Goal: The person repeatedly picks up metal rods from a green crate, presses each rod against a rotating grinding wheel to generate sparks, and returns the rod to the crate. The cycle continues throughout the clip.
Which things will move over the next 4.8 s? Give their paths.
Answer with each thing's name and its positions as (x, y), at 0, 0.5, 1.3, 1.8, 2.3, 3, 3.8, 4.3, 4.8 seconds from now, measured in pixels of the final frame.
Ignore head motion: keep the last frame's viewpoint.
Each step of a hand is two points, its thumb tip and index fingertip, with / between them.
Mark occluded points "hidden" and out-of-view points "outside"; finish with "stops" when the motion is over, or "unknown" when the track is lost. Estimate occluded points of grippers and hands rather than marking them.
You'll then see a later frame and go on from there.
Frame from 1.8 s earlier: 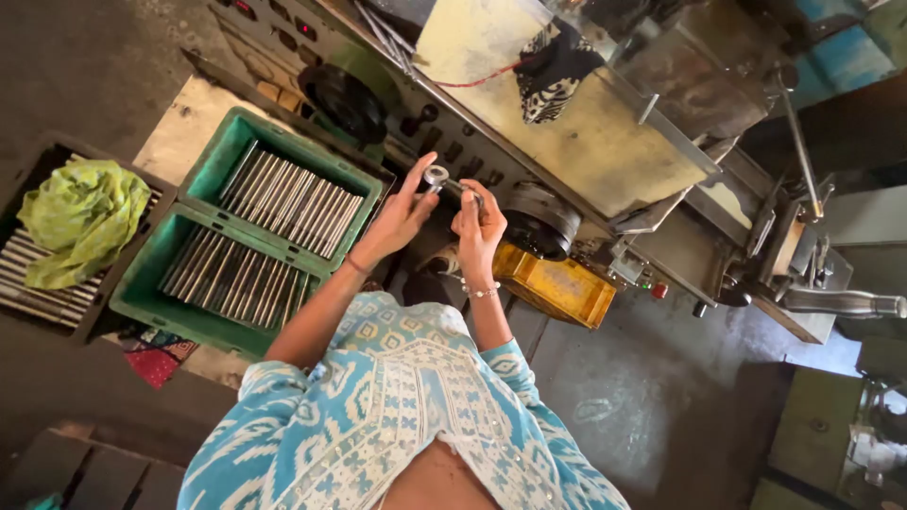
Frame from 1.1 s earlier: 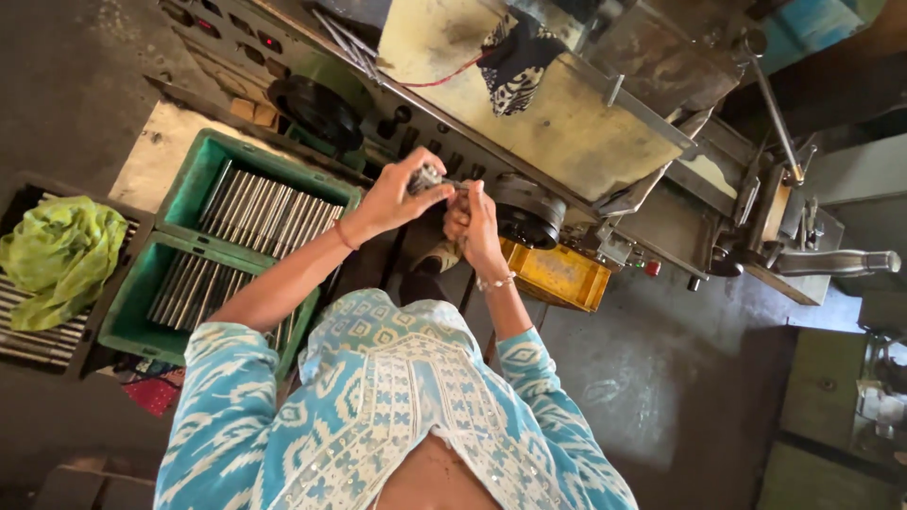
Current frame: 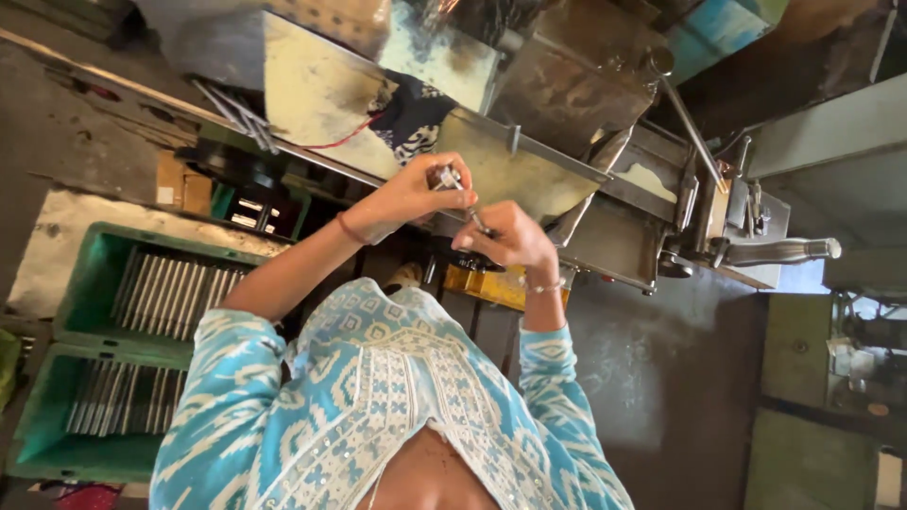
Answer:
steel rod: (442, 180) (510, 141) (451, 14) (452, 14) outside outside outside outside hidden
steel rod: hidden hidden outside outside outside outside outside (447, 13) (253, 207)
ring-shaped metal clamp: (452, 181) (515, 141) outside outside outside outside outside hidden hidden
ring-shaped metal clamp: hidden hidden outside outside outside outside outside outside (256, 198)
left hand: (468, 201)/(460, 195) (539, 155)/(523, 146) outside outside outside outside outside (475, 23)/(454, 38) (278, 195)/(260, 202)
right hand: (461, 243)/(466, 244) (534, 192)/(570, 181) (713, 158)/(704, 187) (718, 168)/(705, 194) (719, 169)/(700, 198) (712, 188)/(698, 204) (683, 223)/(689, 226) (566, 288)/(546, 288) (438, 228)/(430, 229)

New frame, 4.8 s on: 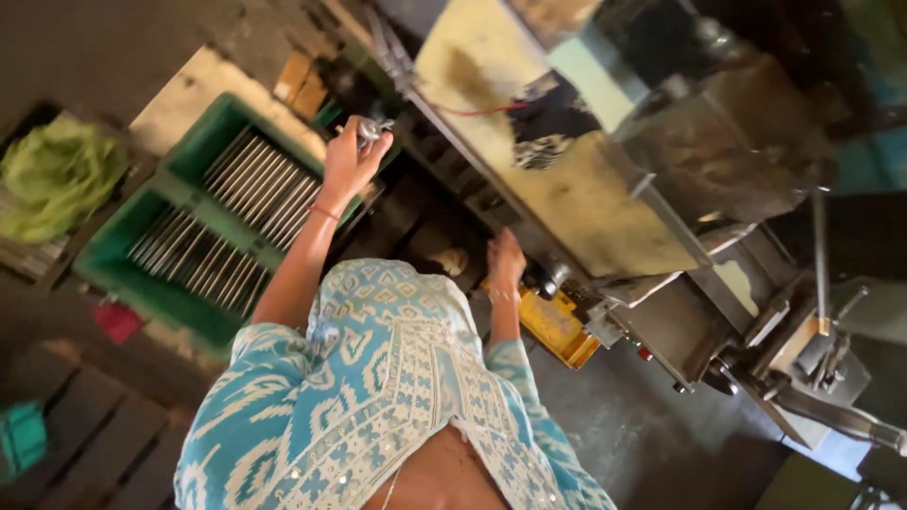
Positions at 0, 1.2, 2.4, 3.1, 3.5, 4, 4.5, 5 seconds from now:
steel rod: (364, 137) (257, 165) hidden hidden hidden hidden hidden hidden
steel rod: hidden hidden hidden (266, 278) (318, 211) (379, 238) (404, 229) (407, 251)
ring-shaped metal clamp: (371, 130) (257, 164) (430, 236) (426, 248) (397, 219) (419, 206) (424, 215) (422, 248)
left hand: (390, 136)/(372, 136) (278, 146)/(268, 175) (277, 225)/(276, 225) (282, 279)/(265, 281) (330, 207)/(336, 204) (400, 217)/(419, 184) (423, 228)/(429, 197) (424, 268)/(428, 240)
right hand: (511, 232)/(503, 229) (302, 157)/(295, 154) (458, 250)/(460, 245) (450, 264)/(452, 257) (425, 234)/(427, 225) (451, 233)/(449, 221) (451, 240)/(457, 230) (461, 239)/(445, 251)

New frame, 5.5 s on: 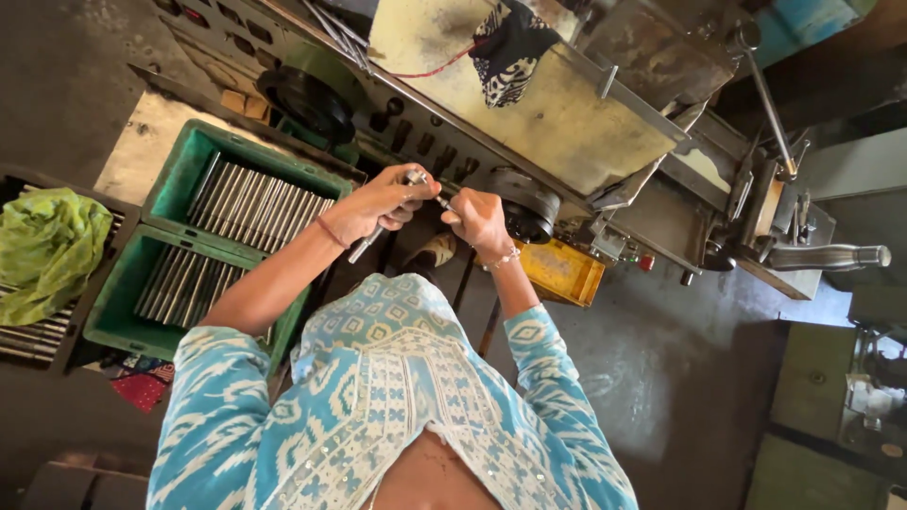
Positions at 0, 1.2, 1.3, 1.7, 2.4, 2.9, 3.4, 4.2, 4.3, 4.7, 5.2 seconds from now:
steel rod: (383, 222) (408, 220) (414, 226) (407, 233) (377, 149) outside outside outside outside outside outside
ring-shaped metal clamp: (421, 180) (449, 183) (449, 187) (443, 190) (400, 142) outside hidden hidden hidden outside outside
steel tailstock lever: (769, 113) (769, 113) (769, 113) (769, 113) (769, 113) (769, 113) (751, 115) (747, 121) (745, 121) (758, 112) (759, 108)
left hand: (437, 182)/(424, 184) (465, 192)/(454, 192) (468, 196)/(458, 194) (466, 191)/(450, 196) (419, 150)/(408, 141) outside outside outside outside outside outside
right hand: (441, 207)/(455, 203) (459, 244)/(457, 242) (469, 251)/(468, 246) (469, 239)/(467, 247) (510, 166)/(539, 182) (787, 112)/(784, 134) (786, 145)/(767, 173) (776, 162)/(756, 187) (772, 164)/(755, 188) (794, 153)/(770, 178) (793, 154)/(770, 178)

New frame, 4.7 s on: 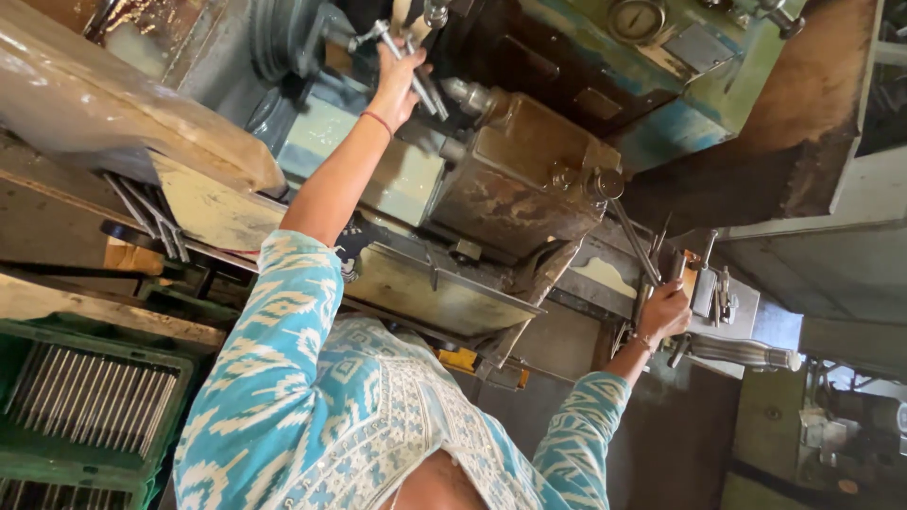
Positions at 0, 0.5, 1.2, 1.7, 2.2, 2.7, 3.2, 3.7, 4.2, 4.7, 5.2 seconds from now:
steel rod: (408, 71) (388, 68) (379, 61) (388, 118) (174, 293) (91, 368) (72, 399) (127, 373) hidden hidden hidden
steel rod: (425, 82) (406, 70) (403, 59) (401, 60) (401, 60) hidden hidden hidden hidden hidden hidden
steel rod: hidden hidden hidden hidden hidden hidden hidden hidden hidden (151, 475) (97, 491)
ring-shaped metal clamp: (380, 30) (348, 44) (341, 40) (393, 98) (181, 281) (101, 361) (87, 387) (113, 341) (284, 351) (292, 366) (272, 373)
ring-shaped metal clamp: (408, 40) (372, 42) (364, 36) (353, 46) hidden hidden hidden hidden hidden hidden hidden
left hand: (430, 42)/(408, 30) (404, 41)/(380, 31) (389, 25)/(366, 24) (420, 129)/(399, 132) (203, 288)/(173, 279) (123, 332)/(116, 367) (93, 356)/(98, 389) (138, 368)/(127, 354) (52, 404)/(45, 396) (170, 477)/(157, 484) (135, 470)/(113, 480)
right hand: (686, 271)/(669, 291) (686, 272)/(669, 290) (686, 306)/(663, 308) (521, 376)/(507, 376) (401, 318)/(393, 313) (148, 343)/(145, 356) (114, 373)/(107, 355) (150, 345)/(148, 333) (314, 360)/(314, 347) (317, 373)/(316, 362) (294, 384)/(296, 369)

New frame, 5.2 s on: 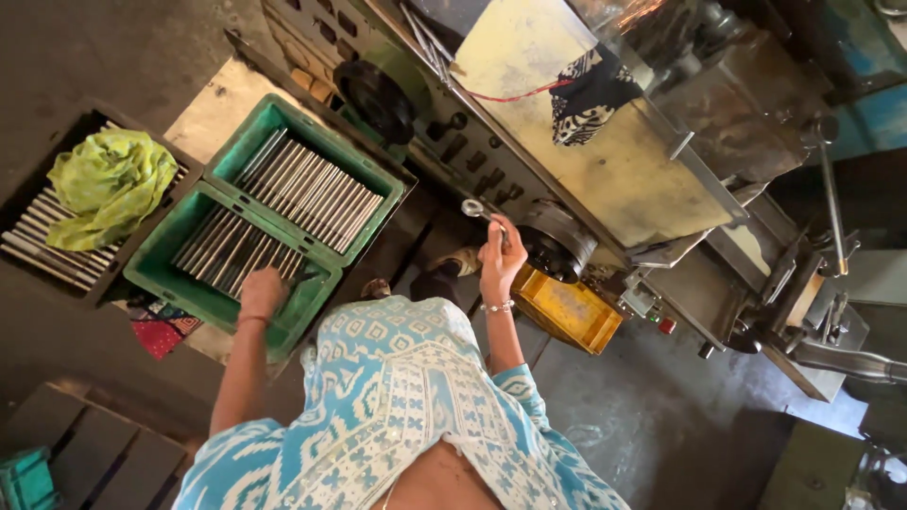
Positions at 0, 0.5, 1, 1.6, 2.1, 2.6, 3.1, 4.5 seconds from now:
steel rod: (272, 280) (420, 182) (427, 186) (429, 200) (433, 194) (451, 203) (441, 234) (530, 114)
ring-shaped metal clamp: (476, 210) (434, 175) (439, 179) (440, 197) (446, 191) (462, 200) (464, 199) (576, 86)
left hand: (304, 275)/(283, 279) (425, 189)/(426, 159) (442, 192)/(443, 167) (446, 214)/(439, 189) (467, 201)/(454, 195) (484, 213)/(471, 200) (488, 215)/(473, 205) (589, 104)/(581, 104)
right hand: (493, 223)/(490, 216) (459, 189)/(453, 181) (467, 197)/(469, 186) (475, 191)/(457, 214) (462, 212)/(476, 208) (486, 223)/(488, 210) (485, 257)/(515, 252) (734, 194)/(731, 210)

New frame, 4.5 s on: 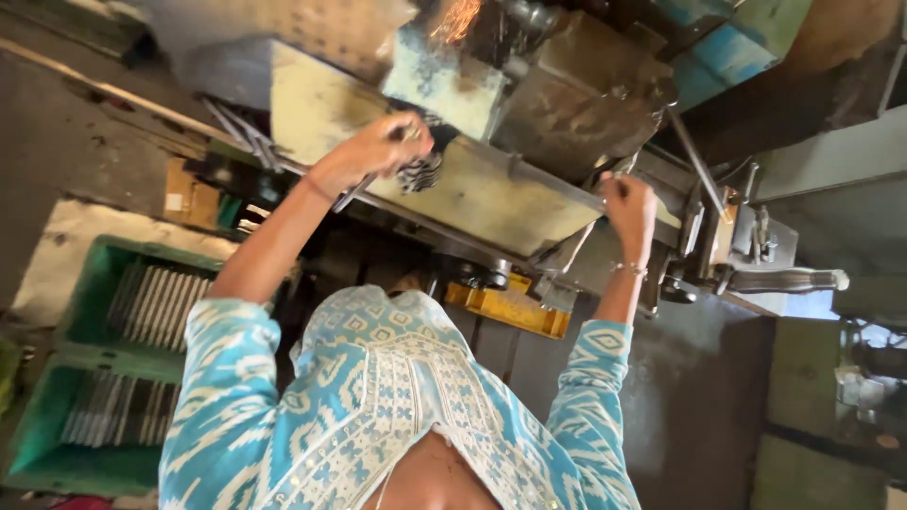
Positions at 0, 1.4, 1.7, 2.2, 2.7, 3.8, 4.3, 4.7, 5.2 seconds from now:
steel rod: hidden outside outside outside (459, 2) outside outside outside (343, 136)
steel rod: (367, 176) (453, 48) (453, 48) (457, 38) (474, 30) outside outside outside outside
ring-shaped metal clamp: (402, 133) hidden hidden hidden outside outside outside outside hidden
ring-shaped metal clamp: hidden outside outside outside outside outside outside outside (347, 128)
left hand: (421, 147)/(417, 147) outside outside outside outside outside outside outside (371, 131)/(346, 141)
right hand: (605, 177)/(610, 191) (729, 196)/(712, 219) (730, 197)/(711, 221) (720, 206)/(705, 228) (736, 196)/(716, 219) (736, 196)/(714, 219) (722, 203)/(708, 226) (630, 294)/(606, 294) (537, 296)/(526, 296)

